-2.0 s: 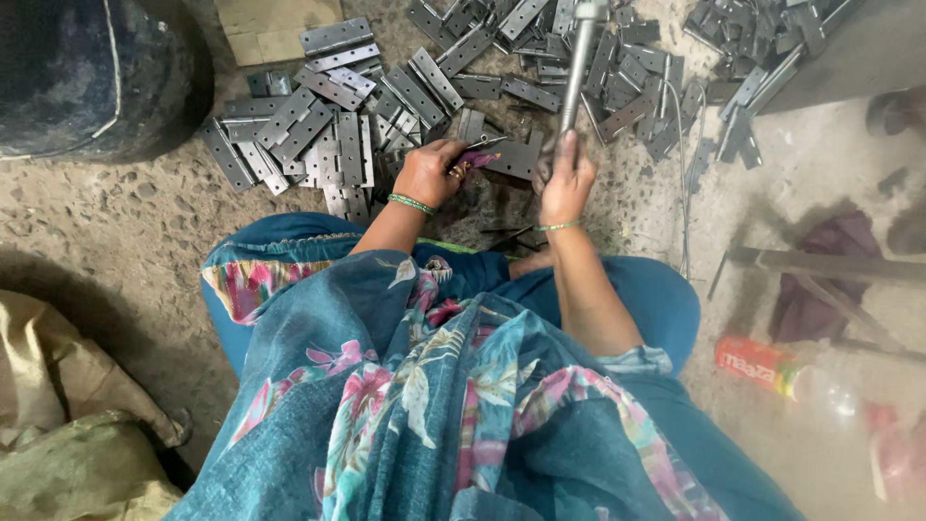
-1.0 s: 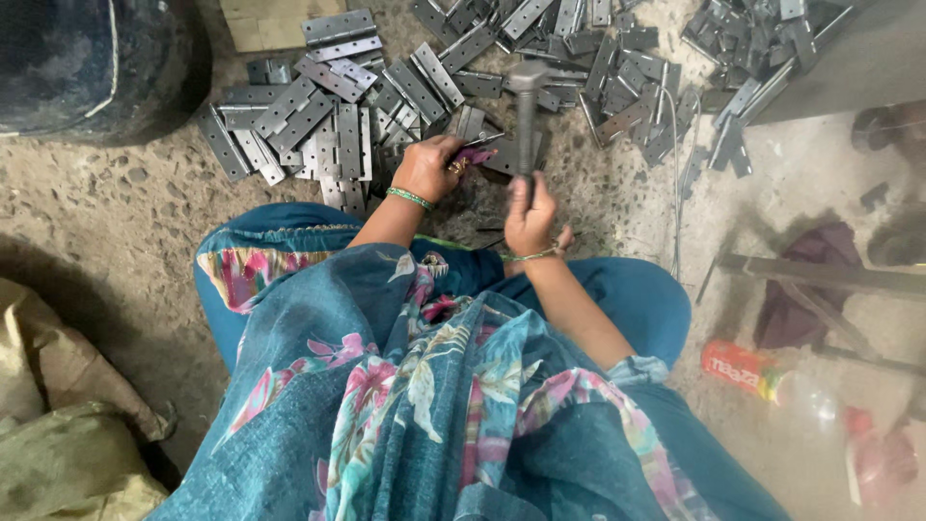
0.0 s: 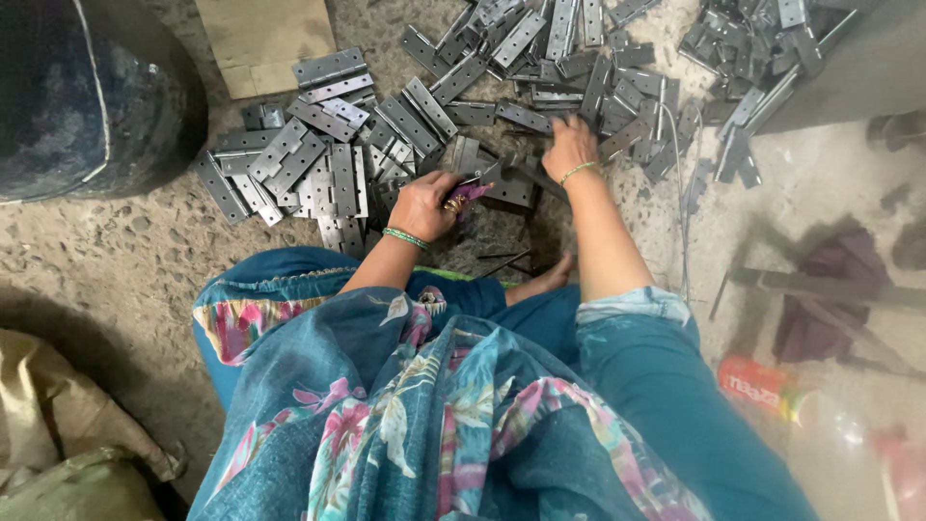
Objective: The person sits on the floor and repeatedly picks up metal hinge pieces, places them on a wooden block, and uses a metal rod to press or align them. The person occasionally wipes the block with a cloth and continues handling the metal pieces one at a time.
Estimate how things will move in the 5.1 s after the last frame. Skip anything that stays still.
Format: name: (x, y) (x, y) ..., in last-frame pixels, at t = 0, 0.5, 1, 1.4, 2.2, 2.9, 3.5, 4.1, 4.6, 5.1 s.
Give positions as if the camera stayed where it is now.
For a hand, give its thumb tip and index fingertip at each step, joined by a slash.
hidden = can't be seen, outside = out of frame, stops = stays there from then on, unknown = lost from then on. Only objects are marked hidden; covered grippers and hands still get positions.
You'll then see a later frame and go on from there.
large steel bolt used as a hammer: (540, 175) (540, 175) (540, 175) (540, 175) (540, 175) (540, 175) (540, 168) (491, 166) (503, 155) (560, 157)
steel hinge: (475, 179) (409, 135) (275, 122) hidden hidden hidden hidden hidden hidden hidden
steel hinge: hidden hidden (499, 136) (491, 171) (467, 181) (456, 180) (471, 156) (471, 161) (476, 162) (466, 146)
left hand: (462, 199)/(463, 180) (408, 147)/(398, 132) (309, 113)/(227, 108) (417, 162)/(396, 129) (467, 173)/(457, 156) (439, 167)/(439, 143) (459, 166)/(471, 145) (467, 172)/(474, 149) (472, 168)/(469, 150) (460, 166)/(461, 147)
right hand: (544, 146)/(550, 113) (537, 135)/(552, 111) (511, 146)/(516, 132) (492, 154)/(498, 151) (487, 194)/(486, 180) (512, 173)/(514, 162) (550, 181)/(562, 166) (506, 190)/(512, 199) (521, 189)/(519, 200) (575, 179)/(594, 159)

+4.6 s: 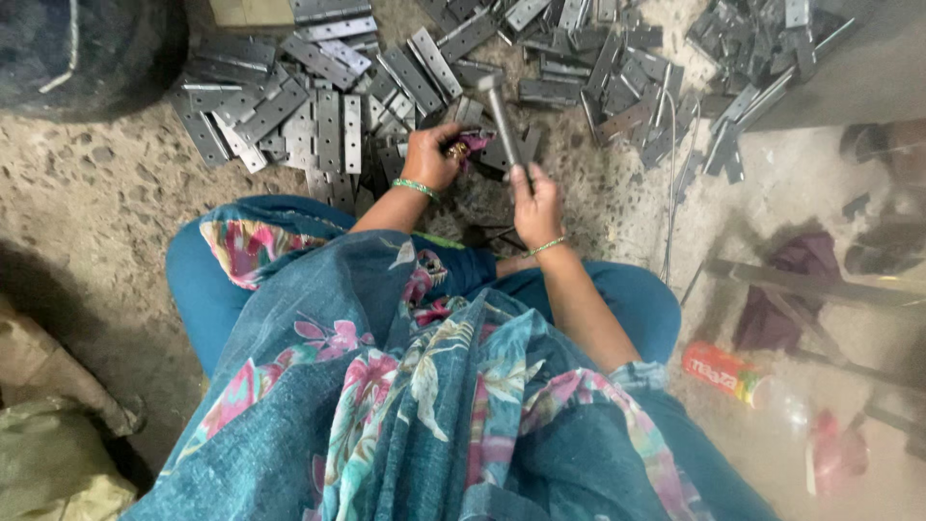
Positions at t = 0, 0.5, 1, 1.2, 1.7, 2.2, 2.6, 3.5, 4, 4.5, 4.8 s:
large steel bolt used as a hammer: (505, 130) (558, 140) (564, 159) stops
steel hinge: (472, 136) (463, 118) (356, 62) (307, 59) (296, 37) (296, 37) (296, 37) (296, 37) (296, 37) hidden hidden
steel hinge: (622, 122) (622, 122) (621, 118) (614, 118) (569, 87) (508, 164) (502, 169) (481, 166) (459, 130) (356, 86) hidden
left hand: (465, 142)/(465, 123) (453, 139)/(456, 119) (330, 74)/(320, 71) (284, 66)/(290, 68) (324, 100)/(316, 73) (361, 97)/(355, 76) (433, 134)/(431, 113) (453, 158)/(457, 133) (431, 143)/(437, 122) (357, 52)/(332, 3) (184, 61)/(148, 19)
right hand: (514, 169)/(510, 180) (566, 165)/(586, 146) (586, 115)/(630, 132) (591, 123)/(617, 135) (549, 106)/(531, 111) (506, 152)/(496, 160) (508, 146)/(508, 149) (493, 158)/(504, 149) (505, 135)/(523, 120) (444, 74)/(451, 36) (495, 100)/(512, 78)

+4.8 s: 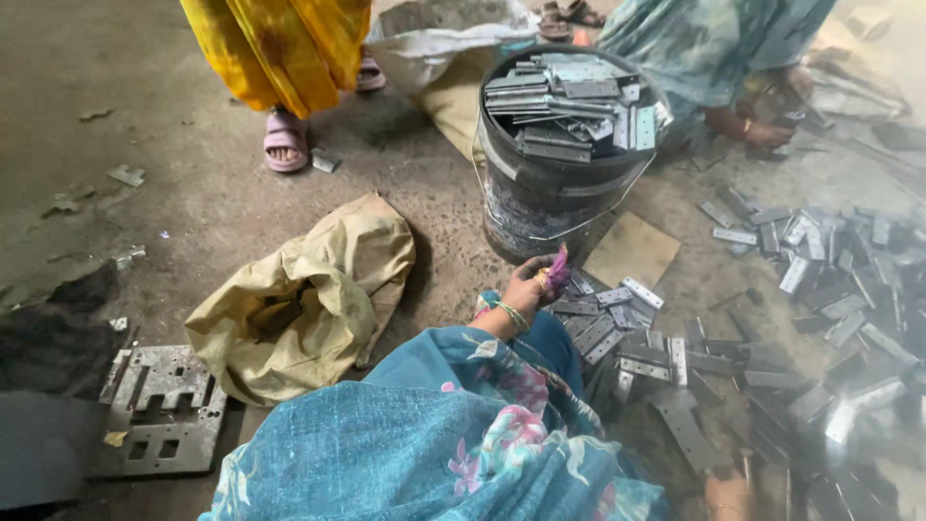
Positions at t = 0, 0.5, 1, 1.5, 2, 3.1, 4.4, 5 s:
tan stamped brick: hidden hidden hidden hidden hidden (511, 156) outside outside
left hand: (557, 277)/(560, 259) (505, 235)/(498, 210) (279, 167)/(301, 150) (232, 97)/(258, 63) (199, 30)/outside (469, 169)/(512, 185) outside outside
right hand: (699, 450)/(723, 449) (689, 433)/(708, 422) (710, 421)/(728, 420) (846, 329)/(833, 320) (738, 97)/(705, 89) (582, 304)/(708, 186) outside outside

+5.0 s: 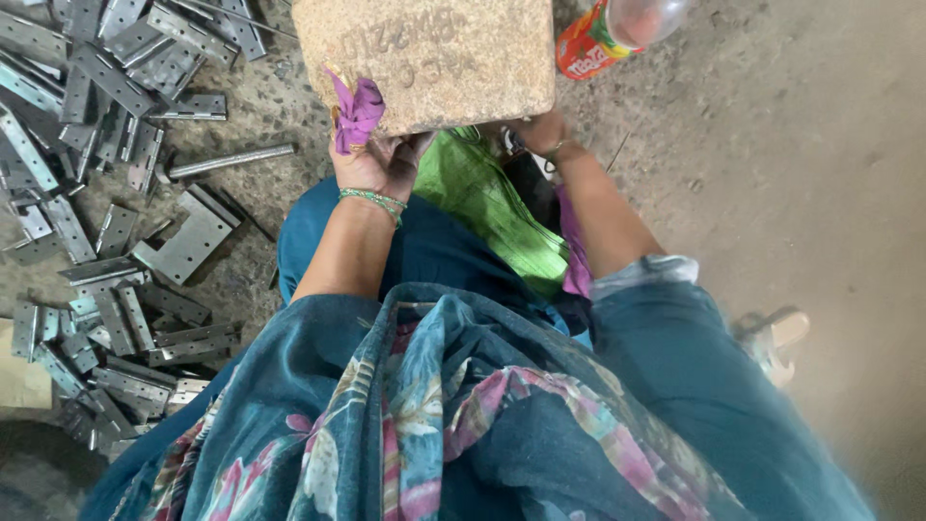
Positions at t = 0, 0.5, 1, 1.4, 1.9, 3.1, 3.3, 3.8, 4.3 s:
tan stamped brick: (427, 58) (425, 46) (492, 81) (496, 98) (466, 103) (460, 100) (463, 122) (510, 143) hidden
white woven sack: hidden (494, 128) (504, 180) (522, 210) (508, 203) (519, 209) (521, 209) (520, 186) (511, 137)
left hand: (366, 99)/(371, 72) (364, 90)/(381, 74) (457, 108)/(436, 85) (468, 103)/(438, 100) (480, 127)/(420, 102) (476, 174)/(468, 169) (469, 173)/(467, 164) (359, 105)/(343, 74) (112, 285)/(84, 277)
right hand: (492, 114)/(504, 91) (521, 149)/(513, 125) (495, 235)/(484, 217) (471, 274)/(468, 255) (499, 266)/(477, 244) (439, 125)/(430, 41) (460, 142)/(449, 80) (514, 133)/(507, 78) (521, 104)/(533, 83)

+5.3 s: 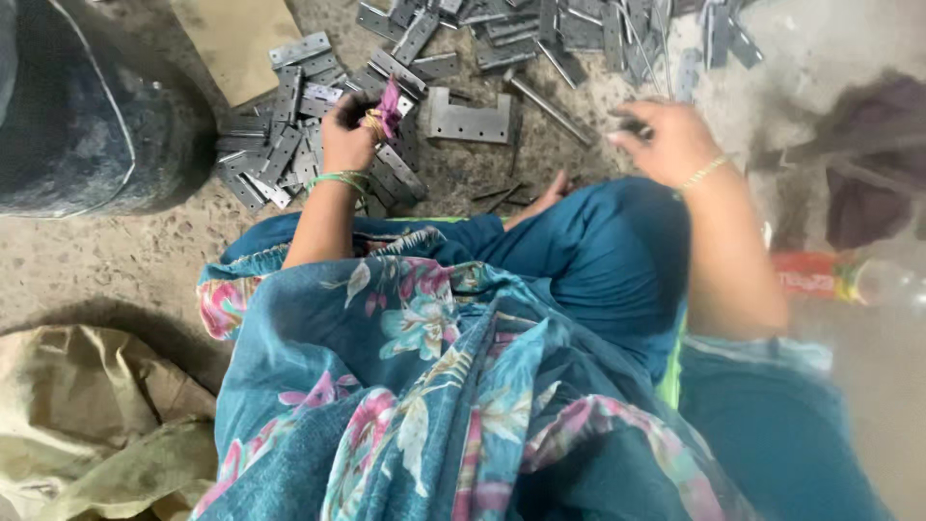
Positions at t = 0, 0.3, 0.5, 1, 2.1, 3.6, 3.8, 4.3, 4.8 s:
steel hinge: hidden hidden hidden (557, 57) (487, 83) (511, 50) (504, 80) (503, 104) (423, 137)
left hand: (384, 115)/(380, 97) (402, 148)/(397, 133) (430, 150)/(429, 126) (426, 146)/(421, 120) (446, 147)/(435, 122) (439, 173)/(436, 154) (441, 176)/(438, 157) (443, 174)/(439, 153) (411, 143)/(408, 129)
right hand: (615, 144)/(622, 113) (524, 119)/(528, 96) (531, 86)/(541, 68) (561, 83)/(578, 66) (486, 92)/(492, 89) (533, 65)/(538, 63) (519, 92)/(524, 98) (516, 101)/(518, 104) (457, 144)/(459, 141)

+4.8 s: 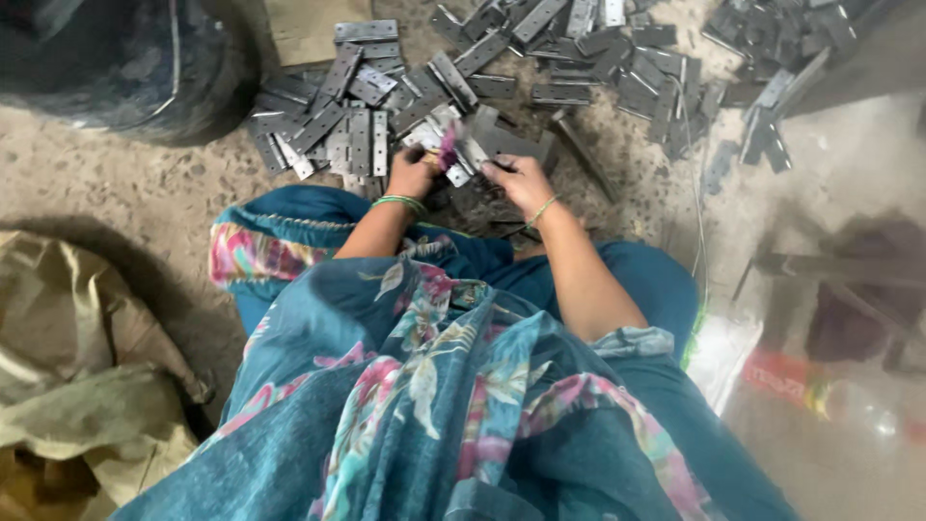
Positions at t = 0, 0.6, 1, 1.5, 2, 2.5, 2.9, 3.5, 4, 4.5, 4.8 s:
steel hinge: (454, 148) (375, 176) hidden hidden hidden hidden hidden hidden hidden hidden hidden
steel hinge: hidden hidden hidden (620, 57) (512, 112) (535, 136) (534, 134) (510, 135) (512, 117) (513, 124) (508, 130)
left hand: (441, 150)/(442, 136) (346, 108)/(346, 116) (357, 107)/(359, 110) (393, 111)/(392, 114) (412, 106)/(407, 101) (418, 116)/(415, 107) (421, 121)/(419, 106) (498, 113)/(494, 87) (511, 96)/(502, 76) (508, 106)/(502, 91) (503, 111)/(499, 102)
right hand: (485, 164)/(486, 161) (644, 111)/(678, 97) (642, 129)/(677, 111) (640, 73)/(625, 71) (533, 110)/(532, 122) (536, 119)/(532, 137) (526, 122)/(527, 138) (520, 130)/(513, 127) (529, 122)/(520, 120) (531, 129)/(522, 133) (540, 127)/(532, 116)

